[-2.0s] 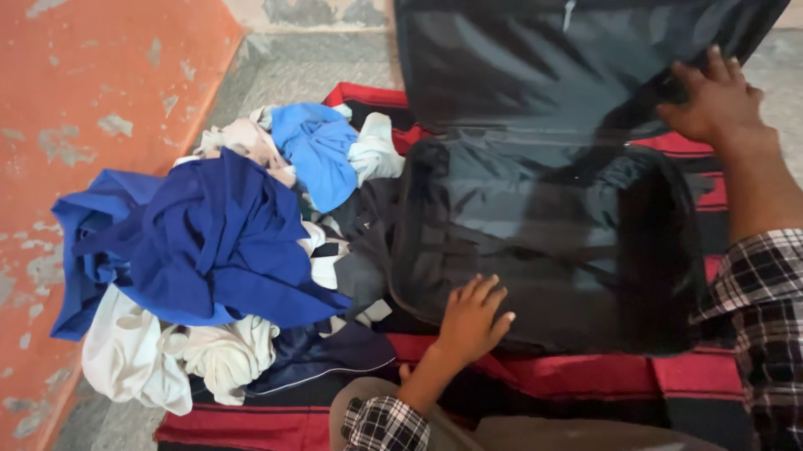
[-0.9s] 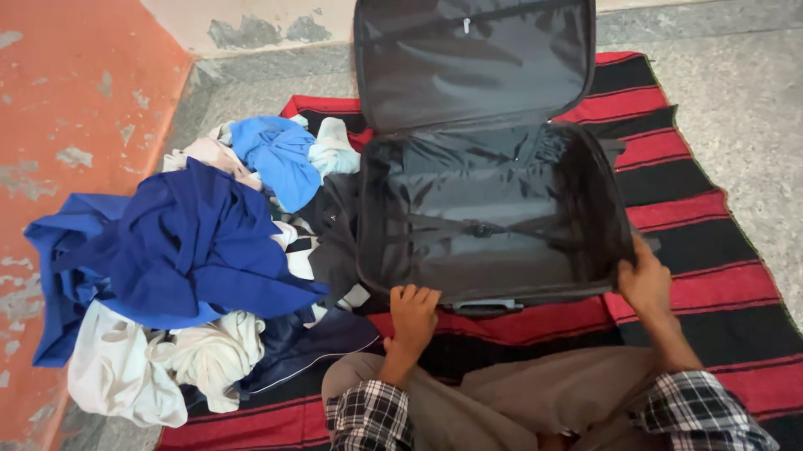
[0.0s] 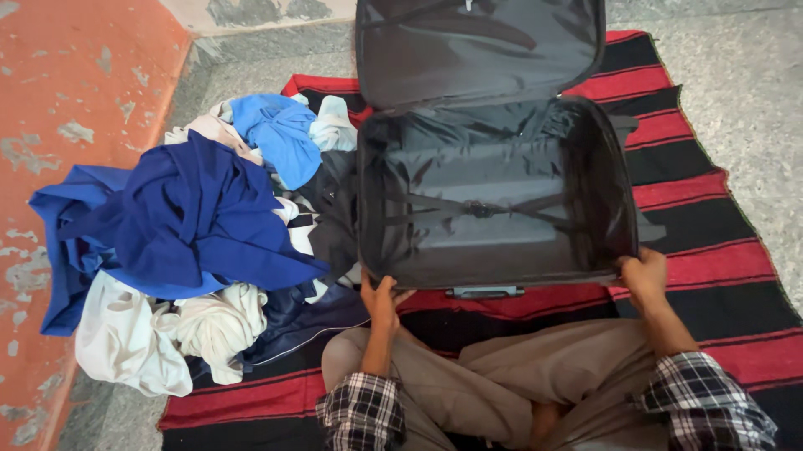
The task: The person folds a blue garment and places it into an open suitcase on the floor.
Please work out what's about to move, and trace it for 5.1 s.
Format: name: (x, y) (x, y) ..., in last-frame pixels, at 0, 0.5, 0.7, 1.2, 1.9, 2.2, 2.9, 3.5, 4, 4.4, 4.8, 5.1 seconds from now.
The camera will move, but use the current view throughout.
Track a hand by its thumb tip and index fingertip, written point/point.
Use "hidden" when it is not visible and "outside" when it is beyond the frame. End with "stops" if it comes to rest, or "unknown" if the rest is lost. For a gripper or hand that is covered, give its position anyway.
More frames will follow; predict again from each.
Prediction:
dark blue drawstring trousers with orange logo: (198, 217) (198, 217) (198, 217) (198, 217) (198, 217) (198, 217) (192, 210) (193, 216) (305, 253) (344, 258) (410, 277) (404, 293)
left hand: (392, 278)/(370, 259) (389, 282)/(370, 264) (390, 280)/(367, 263) (440, 290)/(419, 262) (379, 269)/(369, 253) (284, 242)/(251, 220) (245, 244)/(210, 229) (296, 233)/(284, 234) (512, 333)/(506, 315) (399, 301)/(400, 292) (337, 286)/(344, 270) (369, 280)/(368, 270)
right hand: (619, 259)/(613, 248) (624, 261)/(618, 263) (620, 260)/(619, 261) (542, 288)/(553, 256) (537, 290)/(541, 277) (536, 291)/(541, 277) (536, 289)/(540, 276) (532, 286)/(539, 271) (460, 278)/(454, 257) (502, 266)/(491, 250) (597, 335)/(578, 326) (523, 425)/(509, 415)

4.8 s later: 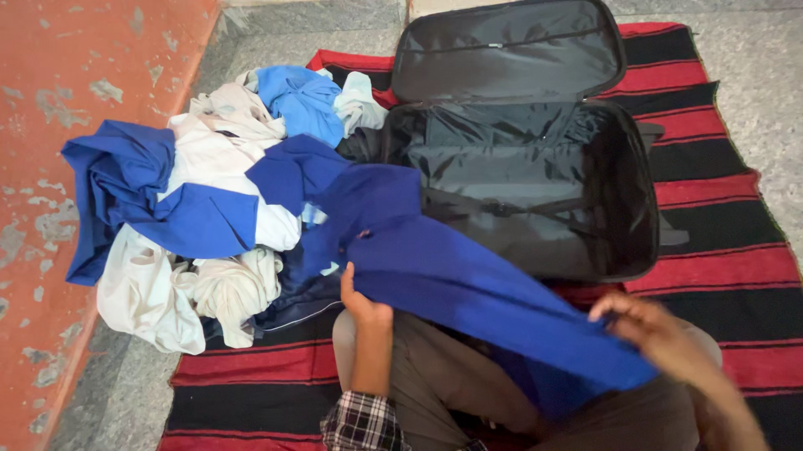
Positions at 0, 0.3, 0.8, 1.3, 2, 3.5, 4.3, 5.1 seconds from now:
dark blue drawstring trousers with orange logo: (427, 261) (418, 277) (473, 309) (490, 298) (508, 335) (498, 331) (505, 343) (494, 339)
left hand: (350, 265)/(358, 250) (384, 262)/(382, 252) (521, 375)/(531, 347) (468, 359)/(465, 331) (417, 335)/(425, 311) (468, 400)/(466, 392) (433, 403)/(437, 392) (397, 422)/(399, 384)
right hand: (609, 332)/(591, 323) (526, 416)/(513, 404) (512, 299)/(505, 262) (557, 269)/(548, 260) (645, 328)/(638, 303) (551, 375)/(572, 386) (588, 412)/(575, 387) (605, 374)/(593, 355)

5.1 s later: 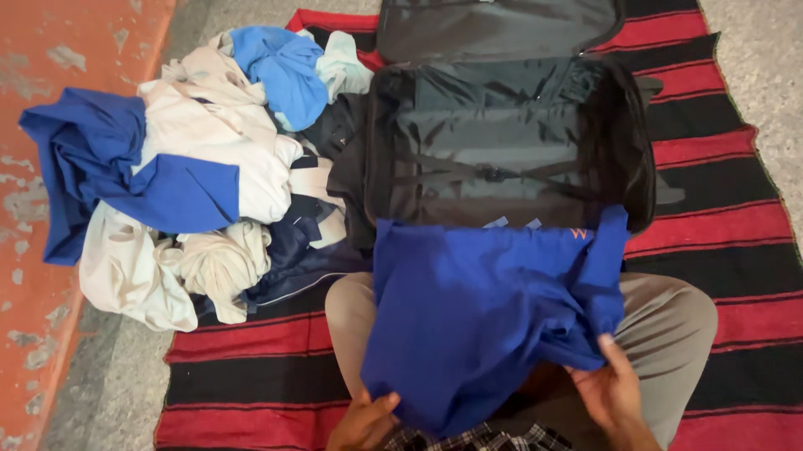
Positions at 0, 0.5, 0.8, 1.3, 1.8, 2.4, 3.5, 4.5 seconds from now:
dark blue drawstring trousers with orange logo: (489, 313) (517, 313) (506, 317) (511, 328) (507, 327) (511, 323) (508, 311) (492, 331)
left hand: (394, 396)/(396, 360) (377, 378)/(393, 360) (443, 423)/(449, 397) (377, 301)/(366, 292) (430, 224)/(407, 217) (417, 190)/(406, 213) (394, 209)/(368, 186) (488, 241)/(480, 236)
right hand: (600, 344)/(588, 325) (723, 375)/(692, 329) (635, 373)/(621, 362) (701, 346)/(716, 340) (599, 220)/(610, 221) (638, 218)/(638, 231) (648, 219)/(655, 210) (479, 284)/(488, 247)

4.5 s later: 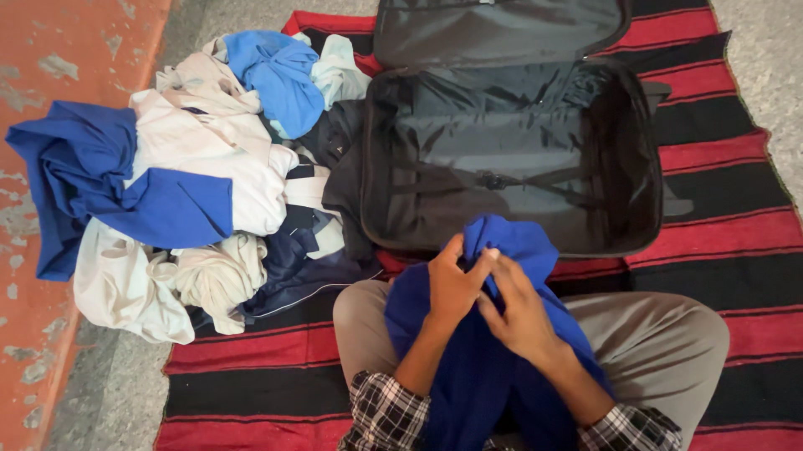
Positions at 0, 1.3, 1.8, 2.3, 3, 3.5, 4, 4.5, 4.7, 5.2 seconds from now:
dark blue drawstring trousers with orange logo: (496, 345) (512, 352) (519, 323) (525, 292) (507, 296) (501, 313) (503, 313) (510, 321) (522, 321) (526, 324)
left hand: (490, 251)/(481, 246) (503, 250)/(501, 261) (509, 259)/(494, 247) (501, 292)/(494, 289) (476, 338)/(483, 329) (456, 325)/(453, 318) (415, 319)/(422, 312) (444, 368)/(447, 341) (423, 356)/(429, 332) (438, 336)/(443, 313)
right hand: (481, 295)/(490, 257) (507, 250)/(508, 225) (506, 168)/(514, 155) (520, 117)/(533, 106) (471, 147)/(475, 121) (589, 274)/(587, 274) (605, 309)/(585, 296) (580, 370)/(571, 335) (639, 390)/(612, 329) (645, 376)/(606, 337)

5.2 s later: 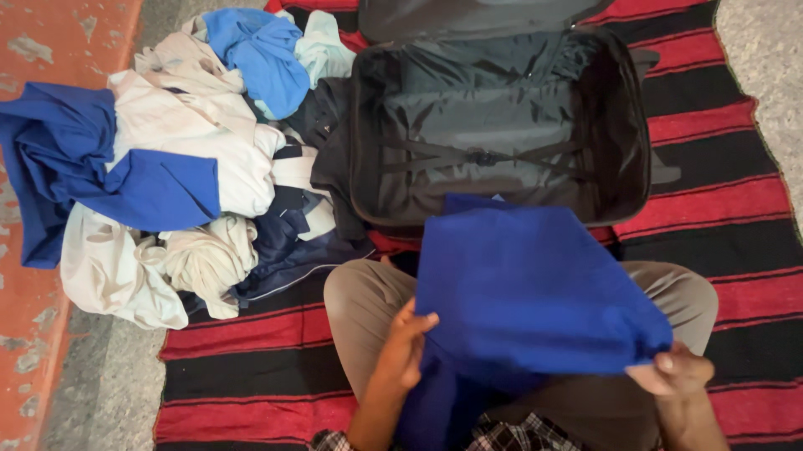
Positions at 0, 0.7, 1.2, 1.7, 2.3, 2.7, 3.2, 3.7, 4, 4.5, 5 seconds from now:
dark blue drawstring trousers with orange logo: (521, 307) (492, 307) (504, 302) (524, 304) (493, 321) (493, 316) (496, 311) (498, 299) (508, 255) (507, 249) (505, 266)
left hand: (433, 321)/(438, 298) (504, 386)/(491, 380) (458, 377)/(452, 326) (439, 317)/(452, 295) (448, 328)/(416, 343) (437, 280)/(432, 278) (463, 192)/(439, 200) (468, 208)/(463, 213) (452, 163)/(469, 162) (484, 147)/(482, 134) (491, 158)/(500, 116)
right hand: (640, 355)/(602, 317) (536, 391)/(524, 351) (573, 380)/(569, 320) (601, 338)/(596, 263) (593, 270)/(590, 272) (558, 225)/(569, 217) (525, 209)/(526, 200) (528, 196)/(530, 201) (556, 159)/(548, 142) (562, 170)/(581, 100) (559, 171)/(564, 139)

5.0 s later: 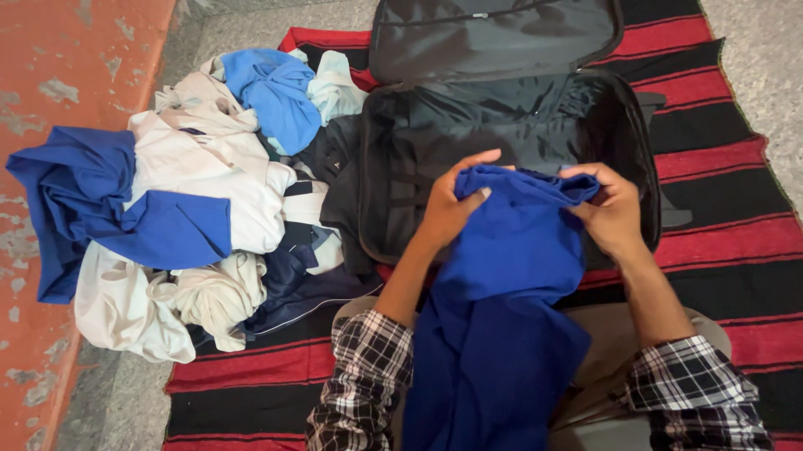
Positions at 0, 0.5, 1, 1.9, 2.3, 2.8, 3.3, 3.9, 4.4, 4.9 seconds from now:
dark blue drawstring trousers with orange logo: (504, 301) (506, 300) (498, 313) (498, 297) (509, 242) (502, 255) (504, 248) (502, 262) (509, 270) (519, 290)
left hand: (489, 193)/(498, 153) (478, 208)/(487, 182) (481, 262)/(520, 247) (438, 189)/(434, 181) (448, 100)/(456, 91) (451, 143)/(442, 149) (470, 175)/(464, 169) (493, 336)/(489, 318) (502, 373)/(489, 363) (456, 389)/(460, 370)
right hand: (559, 204)/(563, 173) (571, 218)/(577, 202) (570, 254)/(538, 234) (571, 198)/(581, 188) (597, 77)/(598, 89) (533, 172)/(555, 121) (526, 169)/(531, 147) (526, 339)/(524, 338) (560, 375)/(544, 352) (590, 406)/(564, 383)

